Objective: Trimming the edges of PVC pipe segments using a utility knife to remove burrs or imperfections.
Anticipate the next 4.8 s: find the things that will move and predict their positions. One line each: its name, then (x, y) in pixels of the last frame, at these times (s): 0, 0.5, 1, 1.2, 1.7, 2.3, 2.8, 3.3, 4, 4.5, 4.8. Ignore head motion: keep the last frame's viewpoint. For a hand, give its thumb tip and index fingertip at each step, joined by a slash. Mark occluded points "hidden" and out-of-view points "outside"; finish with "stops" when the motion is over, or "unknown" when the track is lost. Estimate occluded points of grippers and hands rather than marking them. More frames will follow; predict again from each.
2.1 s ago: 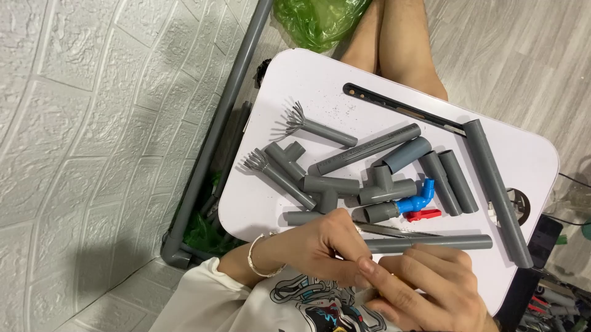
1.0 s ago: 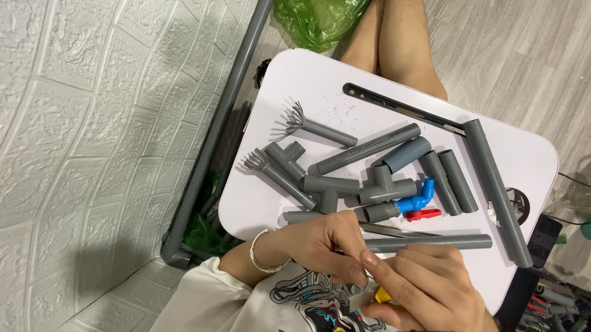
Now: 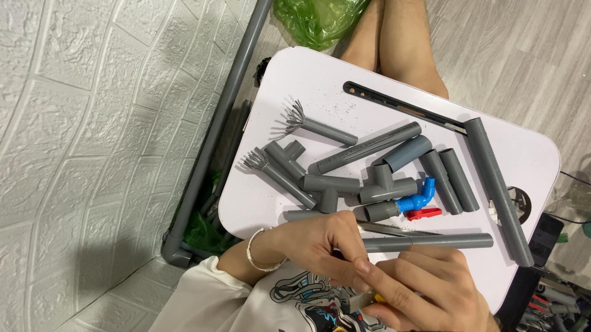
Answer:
yellow utility knife: (379, 297) (379, 297) (380, 297) (380, 297) (381, 298) (381, 299) (416, 269) (441, 318) (424, 320) (436, 316) (444, 309)
left hand: (360, 287)/(352, 293) (365, 288)/(349, 293) (366, 289)/(345, 290) (366, 288)/(346, 289) (367, 289)/(338, 281) (371, 284)/(334, 270) (370, 285)/(376, 270) (379, 284)/(371, 272) (380, 275)/(374, 268) (385, 281)/(382, 266) (387, 291)/(384, 264)
right hand: (361, 305)/(359, 273) (363, 300)/(363, 275) (364, 301)/(361, 269) (364, 301)/(360, 269) (364, 301)/(361, 269) (366, 299)/(361, 271) (380, 276)/(399, 227) (380, 290)/(388, 284) (379, 277)/(390, 274) (375, 291)/(394, 281) (399, 288)/(404, 286)

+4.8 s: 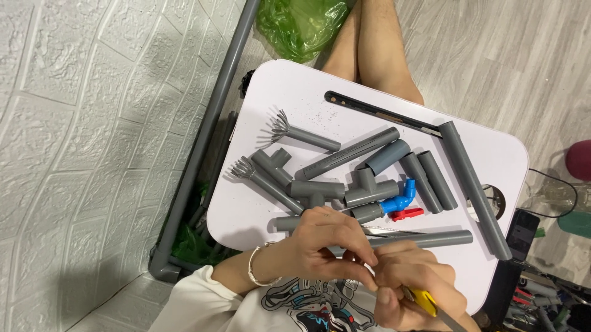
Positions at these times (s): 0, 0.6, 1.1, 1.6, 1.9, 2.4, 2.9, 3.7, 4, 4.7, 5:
yellow utility knife: (425, 302) (424, 274) (382, 281) (376, 284) (373, 287) (372, 291) (371, 291) (409, 312) (400, 308) (416, 253) (428, 256)
left hand: (371, 287)/(367, 261) (357, 272)/(365, 268) (344, 272)/(340, 285) (345, 282)/(343, 288) (345, 288)/(342, 290) (344, 292)/(343, 293) (343, 291)/(346, 294) (352, 285)/(348, 284) (357, 276)/(349, 277) (375, 243)/(379, 235) (395, 240)/(410, 242)
right hand: (383, 284)/(386, 282) (404, 285)/(392, 257) (367, 297)/(369, 242) (362, 297)/(365, 244) (359, 299)/(362, 249) (360, 305)/(359, 253) (361, 299)/(358, 256) (357, 287)/(363, 272) (365, 286)/(366, 274) (402, 259)/(436, 194) (407, 258)/(444, 212)

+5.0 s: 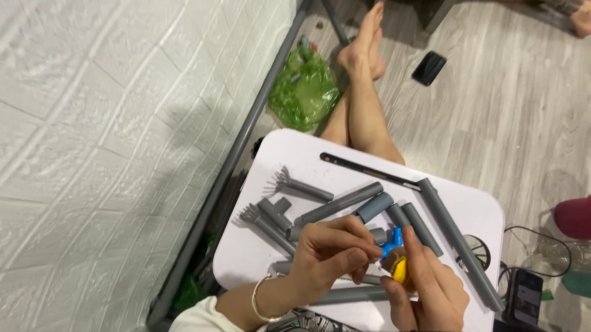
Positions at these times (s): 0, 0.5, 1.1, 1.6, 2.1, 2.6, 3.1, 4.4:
yellow utility knife: (399, 269) (403, 262) (412, 264) (419, 267) (417, 266) (419, 264) stops
left hand: (362, 254)/(373, 254) (378, 268)/(401, 241) (394, 276)/(414, 248) (405, 282)/(423, 258) (401, 281)/(414, 259) (403, 275)/(414, 256) (404, 277)/(412, 259) (404, 274)/(408, 258)
right hand: (382, 274)/(407, 230) (394, 262)/(418, 228) (404, 256)/(432, 227) (409, 255)/(439, 229) stops

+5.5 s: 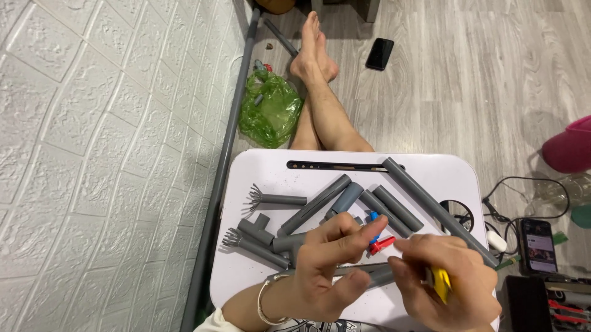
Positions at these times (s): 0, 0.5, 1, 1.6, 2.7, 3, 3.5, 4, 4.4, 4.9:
yellow utility knife: (440, 284) (451, 290) (412, 251) (373, 262) (369, 264) (369, 264) (370, 265) (370, 263) (370, 262) (371, 256)
left hand: (366, 275)/(385, 227) (370, 295)/(397, 231) (368, 280)/(382, 221) (361, 272)/(379, 215) (358, 278)/(383, 219) (357, 278)/(387, 230) (359, 280)/(388, 242) (359, 277)/(384, 237) (361, 276)/(381, 244) (360, 269)/(375, 241)
right hand: (390, 261)/(407, 246) (405, 251)/(406, 249) (405, 255)/(410, 197) (357, 269)/(360, 237) (356, 270)/(361, 237) (355, 269)/(364, 241) (353, 273)/(361, 248) (354, 267)/(366, 236) (354, 263)/(364, 229) (353, 255)/(369, 226)

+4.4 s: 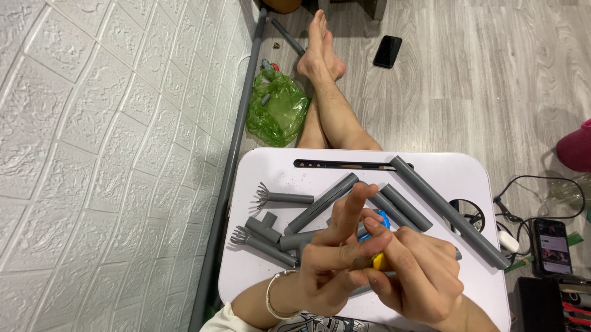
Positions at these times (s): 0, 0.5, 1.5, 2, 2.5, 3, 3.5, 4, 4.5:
yellow utility knife: (379, 261) (379, 255) (405, 245) (378, 256) (378, 259) (376, 257) (376, 255) (412, 244) (376, 252)
left hand: (369, 274)/(390, 242) (368, 267)/(383, 239) (346, 258)/(377, 209) (353, 274)/(388, 213) (361, 274)/(383, 222) (357, 268)/(378, 226) (364, 267)/(377, 233) (364, 270)/(370, 211) (368, 276)/(379, 218)
right hand: (362, 262)/(372, 228) (361, 253)/(378, 224) (394, 248)/(398, 204) (369, 263)/(375, 224) (368, 265)/(377, 227) (366, 262)/(377, 223) (365, 258)/(381, 221) (402, 242)/(416, 206) (368, 257)/(377, 219)

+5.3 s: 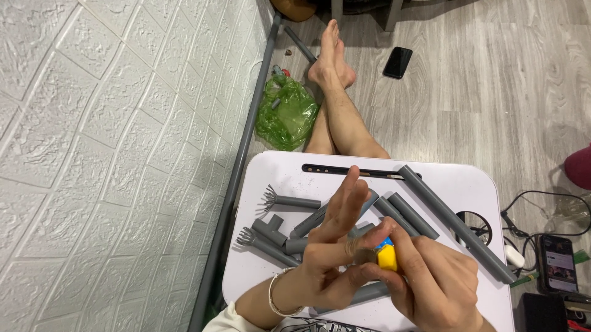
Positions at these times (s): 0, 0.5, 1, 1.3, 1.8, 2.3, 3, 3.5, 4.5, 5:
yellow utility knife: (387, 257) (395, 250) (396, 257) (396, 258) (396, 254) (396, 255) (398, 258) (398, 258) (397, 251) (405, 258)
left hand: (384, 271)/(392, 234) (386, 260)/(388, 234) (394, 275)/(392, 226) (396, 277)/(394, 222) (388, 265)/(391, 224) (388, 266)/(386, 231) (397, 271)/(384, 242) (393, 270)/(381, 246) (309, 223)/(401, 236) (305, 223)/(397, 244)
right hand: (375, 259)/(392, 227) (379, 247)/(406, 215) (388, 258)/(401, 225) (389, 259)/(402, 227) (383, 250)/(405, 219) (386, 254)/(405, 221) (390, 254)/(406, 221) (389, 255)/(406, 223) (387, 248)/(401, 220) (391, 254)/(412, 226)

